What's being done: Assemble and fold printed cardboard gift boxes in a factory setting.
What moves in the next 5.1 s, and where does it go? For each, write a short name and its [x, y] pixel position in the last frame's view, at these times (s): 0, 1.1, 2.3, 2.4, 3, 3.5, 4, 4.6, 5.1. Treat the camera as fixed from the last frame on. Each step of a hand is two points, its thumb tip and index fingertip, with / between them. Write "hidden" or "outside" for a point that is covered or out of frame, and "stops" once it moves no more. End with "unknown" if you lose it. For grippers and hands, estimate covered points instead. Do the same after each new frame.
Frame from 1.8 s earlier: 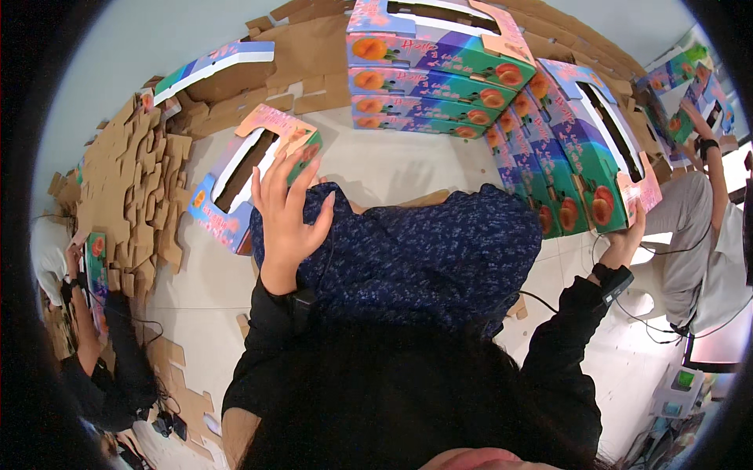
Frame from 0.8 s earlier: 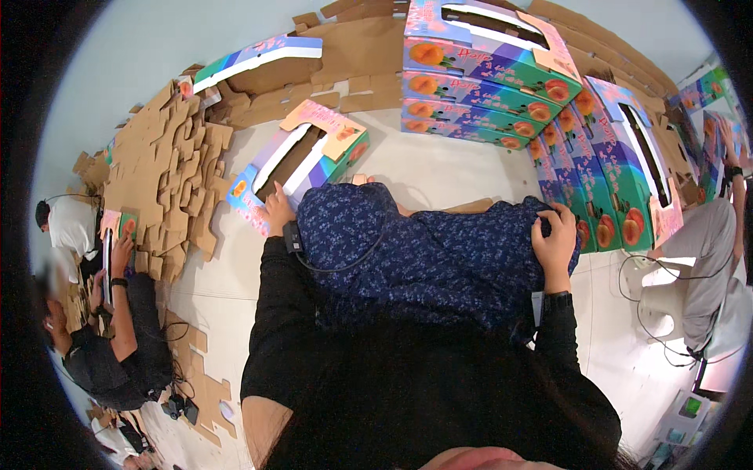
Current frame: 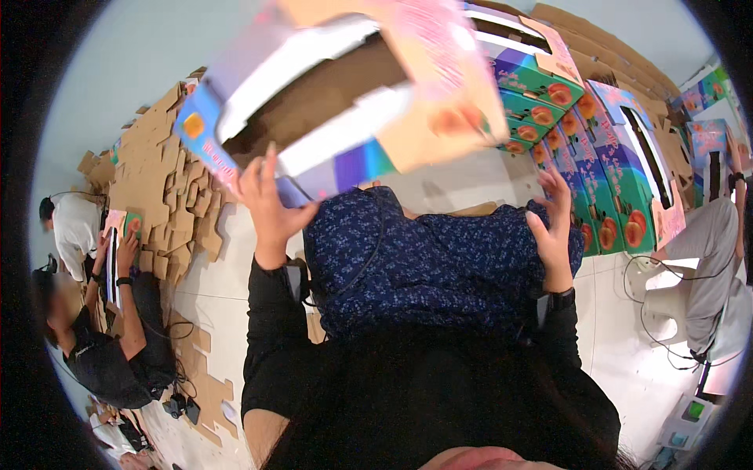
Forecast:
colorful peach-print gift box: [335, 96] [674, 146] [644, 145] stops
left hand: [318, 194]/[273, 148] [367, 199]/[364, 169] [360, 213]/[356, 185] [361, 213]/[356, 185] [360, 213]/[358, 198] stops
right hand: [522, 208]/[549, 171] [707, 235]/[699, 213] [674, 206]/[689, 192] [672, 205]/[688, 193] [669, 201]/[689, 191] [662, 203]/[689, 191] [652, 208]/[689, 188] stops

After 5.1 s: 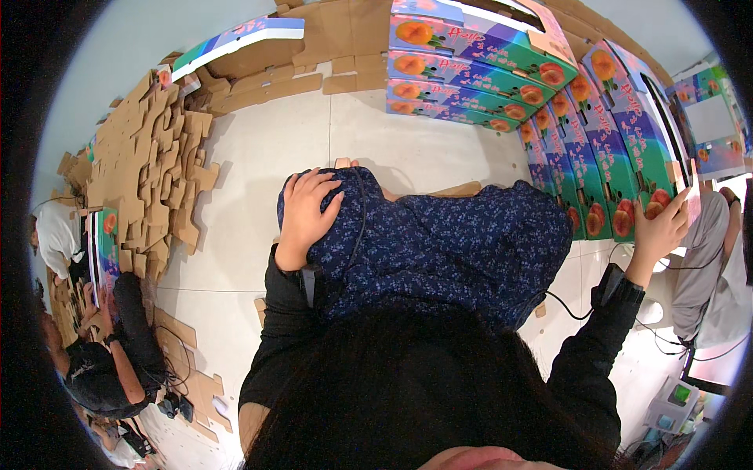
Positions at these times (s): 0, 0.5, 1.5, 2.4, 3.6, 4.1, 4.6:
right hand: [644, 199]/[687, 185] [644, 197]/[687, 185] [642, 197]/[680, 189] [644, 198]/[680, 191] [448, 211]/[461, 204] [429, 228]/[447, 225] [433, 224]/[446, 219]

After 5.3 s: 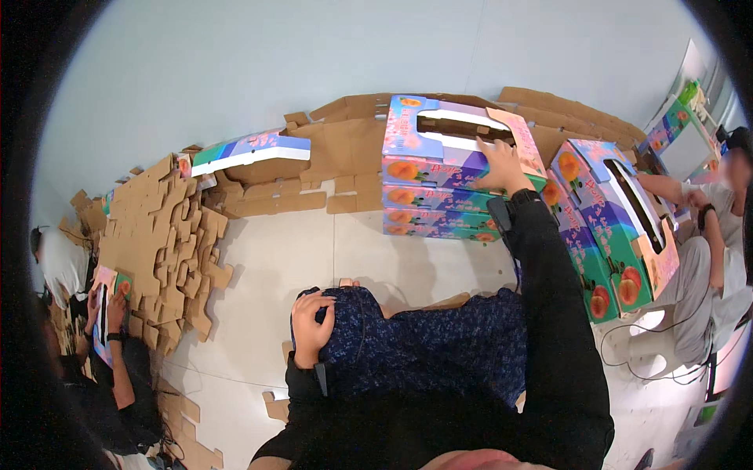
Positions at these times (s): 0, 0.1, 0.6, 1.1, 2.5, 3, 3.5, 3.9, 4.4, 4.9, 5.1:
colorful peach-print gift box: [461, 139] [455, 140] [438, 166] [491, 165] [617, 207] [613, 214] [618, 220] stops
colorful peach-print gift box: [109, 315] [109, 315] [109, 315] [109, 315] [109, 315] [109, 315] [109, 315] [224, 394] [202, 339] [295, 348] [298, 330]
left hand: [332, 306]/[331, 303] [331, 306]/[331, 302] [330, 306]/[330, 303] [331, 306]/[331, 303] [330, 307]/[331, 305] [327, 309]/[327, 303] [239, 360]/[215, 367] [255, 356]/[249, 373] [233, 319]/[224, 340] [406, 320]/[372, 313] [416, 320]/[384, 313]
right hand: [478, 187]/[482, 138] [469, 189]/[472, 141] [453, 226]/[454, 176] [504, 241]/[514, 188] [618, 233]/[639, 210] [601, 229]/[614, 207] [492, 312]/[504, 297] [490, 311]/[501, 298] [487, 312]/[496, 295] [401, 365]/[421, 306] [406, 356]/[414, 318]

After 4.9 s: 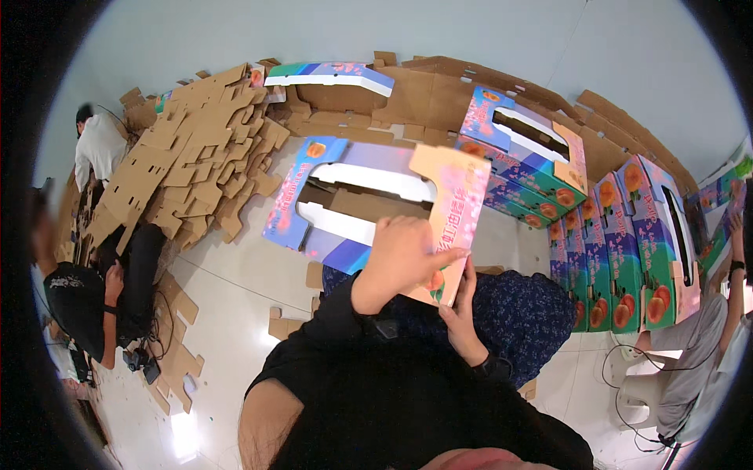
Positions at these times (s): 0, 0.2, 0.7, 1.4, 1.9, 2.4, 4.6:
colorful peach-print gift box: [376, 214] [369, 212] [417, 168] [542, 133] [538, 129] stops
left hand: [458, 256]/[425, 242] [461, 264]/[431, 250] [382, 257]/[377, 248] [330, 228]/[322, 213] [375, 240]/[371, 219] [339, 215]/[404, 195] [396, 235]/[436, 210]
right hand: [436, 303]/[468, 255] [439, 300]/[454, 268] [522, 275]/[501, 245] [606, 169]/[610, 169] [519, 171]/[541, 130] [537, 222]/[473, 204] [479, 243]/[464, 228]

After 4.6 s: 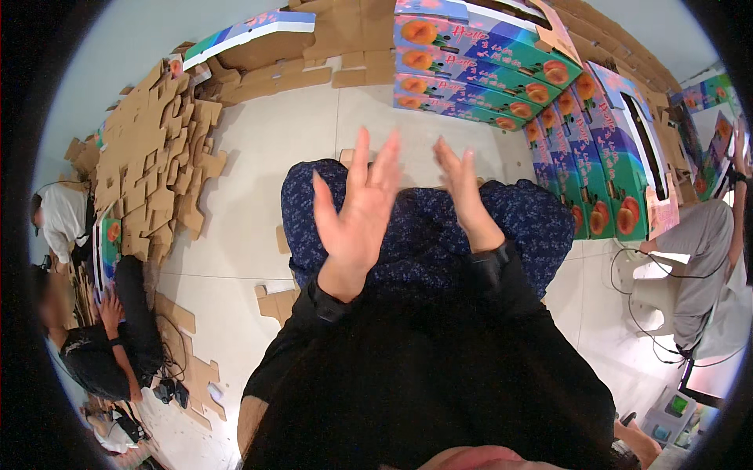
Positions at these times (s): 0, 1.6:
left hand: [331, 178]/[379, 133] [247, 192]/[293, 157]
right hand: [445, 160]/[424, 145] [518, 54]/[522, 54]

